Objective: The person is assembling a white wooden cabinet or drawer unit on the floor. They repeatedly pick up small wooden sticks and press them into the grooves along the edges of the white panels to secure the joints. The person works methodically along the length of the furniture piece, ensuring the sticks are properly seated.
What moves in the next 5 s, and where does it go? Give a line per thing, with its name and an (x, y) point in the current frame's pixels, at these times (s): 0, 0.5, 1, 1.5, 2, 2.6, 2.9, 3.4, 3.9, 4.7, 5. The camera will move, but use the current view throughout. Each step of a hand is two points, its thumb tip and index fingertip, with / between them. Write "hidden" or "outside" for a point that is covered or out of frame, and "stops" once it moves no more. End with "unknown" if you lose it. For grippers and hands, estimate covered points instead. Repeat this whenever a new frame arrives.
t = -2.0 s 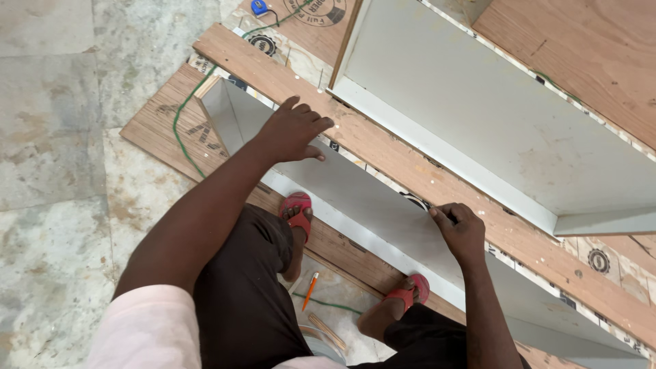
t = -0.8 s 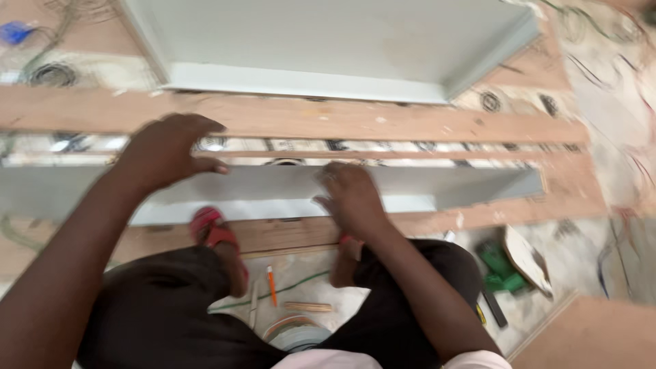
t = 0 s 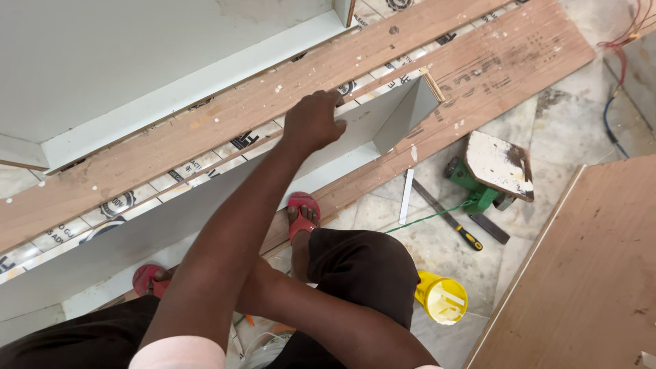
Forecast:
long white edge-banding strip with black print: (108, 228) (118, 222) (115, 224) (118, 223) (122, 221) (113, 228) (115, 226) (134, 210) (122, 216) (178, 194) (151, 210)
left hand: (343, 127)/(339, 107) (333, 130)/(338, 117) (334, 127)/(333, 118) (346, 122)/(330, 119) (328, 130)/(333, 118) (342, 125)/(343, 103) (324, 131)/(325, 105) (288, 149)/(287, 132) (251, 150)/(252, 150) (172, 192)/(169, 201) (156, 205)/(151, 218)
right hand: (203, 290)/(201, 272) (194, 299)/(194, 280) (182, 306)/(184, 286) (186, 304)/(184, 284) (193, 284)/(195, 277) (201, 282)/(197, 261) (316, 175)/(316, 172) (366, 133)/(357, 111) (352, 139)/(346, 115) (352, 129)/(351, 100) (309, 167)/(299, 139)

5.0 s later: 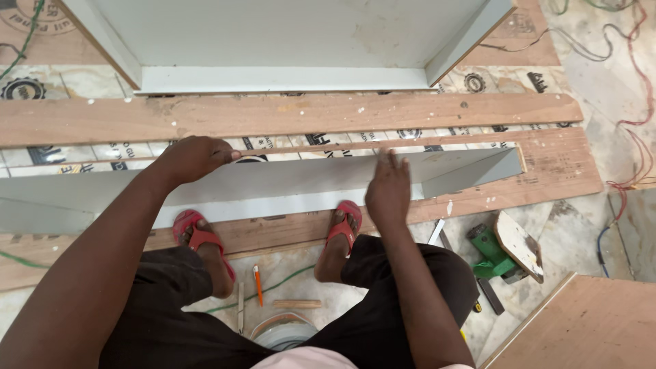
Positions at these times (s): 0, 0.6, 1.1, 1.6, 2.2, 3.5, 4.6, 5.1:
long white edge-banding strip with black print: (252, 159) (282, 161) (283, 167) (213, 169) (250, 179) (173, 195) (253, 205) (255, 206)
left hand: (238, 155)/(223, 165) (292, 156)/(284, 162) (263, 166)/(260, 167) (193, 169)/(186, 171) (134, 191)/(107, 173) outside outside outside
right hand: (382, 178)/(384, 150) (395, 151)/(401, 151) (308, 166)/(310, 163) (202, 172)/(210, 169) (188, 182)/(204, 178) outside/(22, 189) outside/(29, 171) outside

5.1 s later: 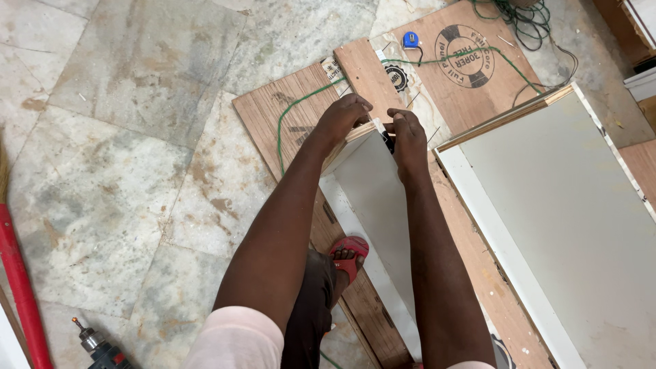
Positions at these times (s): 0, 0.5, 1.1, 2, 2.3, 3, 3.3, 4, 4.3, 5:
long white edge-banding strip with black print: (496, 343) (495, 342) (494, 344) (500, 346) (499, 345) (498, 343) (500, 344) (495, 325) (496, 328) (500, 328)
left hand: (366, 108)/(371, 110) (372, 129)/(376, 123) (367, 124)/(375, 122) (371, 122)/(370, 111) (365, 96)/(361, 98) (377, 112)/(371, 106) (377, 109)/(370, 103) (378, 119)/(370, 99) (378, 116)/(375, 102) (380, 123)/(377, 108)
right hand: (398, 118)/(387, 115) (394, 126)/(385, 115) (394, 129)/(383, 120) (396, 127)/(385, 117) (391, 122)/(387, 116) (389, 122)/(386, 114) (378, 121)/(384, 114) (390, 145)/(395, 137) (382, 126)/(389, 131) (403, 155)/(404, 150)

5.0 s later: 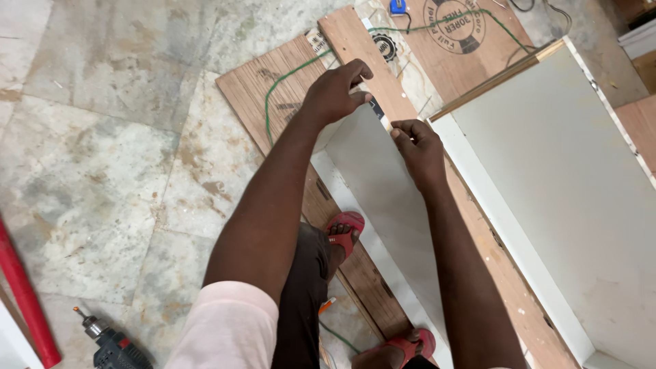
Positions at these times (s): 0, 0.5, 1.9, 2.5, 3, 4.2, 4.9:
long white edge-banding strip with black print: (494, 297) (495, 299) (495, 306) (496, 307) (495, 302) (505, 310) (509, 316)
left hand: (368, 97)/(365, 81) (372, 99)/(369, 76) (375, 95)/(366, 71) (372, 118)/(365, 77) (363, 88)/(368, 76) (398, 143)/(397, 127) (416, 191)/(411, 168)
right hand: (393, 130)/(395, 125) (392, 132)/(399, 134) (389, 134)/(396, 138) (388, 133)/(396, 135) (389, 132)/(396, 136) (411, 165)/(421, 155) (433, 207)/(447, 189)

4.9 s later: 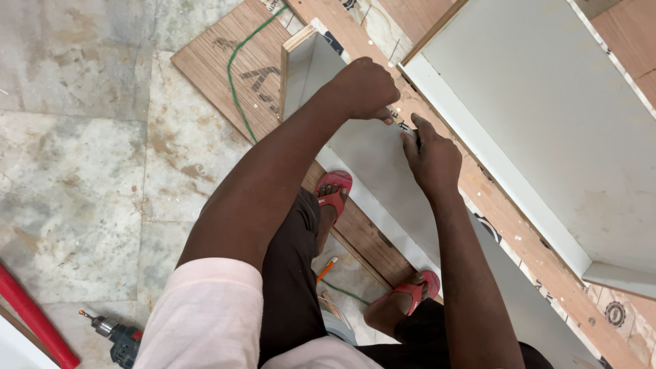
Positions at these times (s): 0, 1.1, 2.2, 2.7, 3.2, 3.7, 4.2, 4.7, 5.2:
long white edge-banding strip with black print: (487, 227) (496, 250) (488, 232) (488, 235) (484, 233) (481, 233) (481, 234) (477, 233) (474, 234)
left hand: (387, 125)/(378, 103) (431, 186)/(430, 166) (429, 184)/(448, 180) (471, 232)/(476, 216) (476, 236)/(472, 222) (476, 235)/(471, 224) (474, 235)/(469, 224) (473, 236)/(468, 224) (468, 235)/(464, 223)
right hand: (404, 137)/(416, 117) (463, 214)/(482, 188) (481, 241)/(500, 211) (490, 246)/(510, 219) (494, 250)/(509, 230) (490, 247)/(503, 230) (489, 247)/(501, 228) (482, 244)/(496, 225) (488, 251)/(494, 227)

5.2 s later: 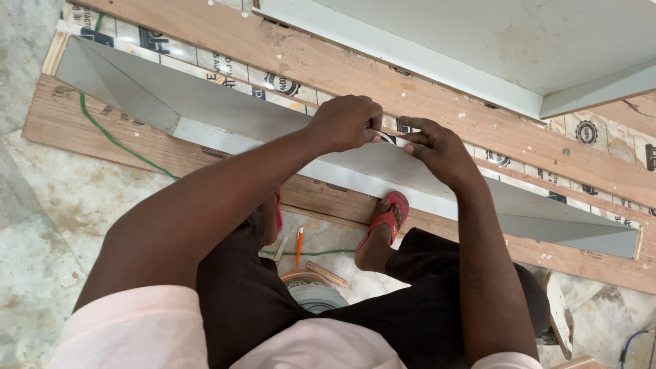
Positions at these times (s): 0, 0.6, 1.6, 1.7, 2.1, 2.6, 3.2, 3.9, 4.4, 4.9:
long white edge-banding strip with black print: (384, 137) (397, 146) (384, 132) (387, 129) (378, 126) (390, 131) (386, 135) (375, 122) (372, 121) (390, 122)
left hand: (377, 142)/(369, 132) (387, 149)/(382, 140) (380, 142)/(375, 124) (380, 140)/(383, 116) (378, 134)/(384, 122) (414, 147)/(413, 134) (411, 151)/(403, 135) (361, 131)/(374, 117) (367, 135)/(367, 123) (448, 128)/(439, 125)
right hand: (405, 147)/(404, 120) (398, 158)/(410, 128) (488, 168)/(500, 161) (490, 183)/(498, 179) (490, 201)/(490, 196) (455, 199)/(458, 193) (453, 185)/(459, 180) (399, 150)/(430, 134) (415, 142)/(435, 138) (501, 165)/(495, 162)

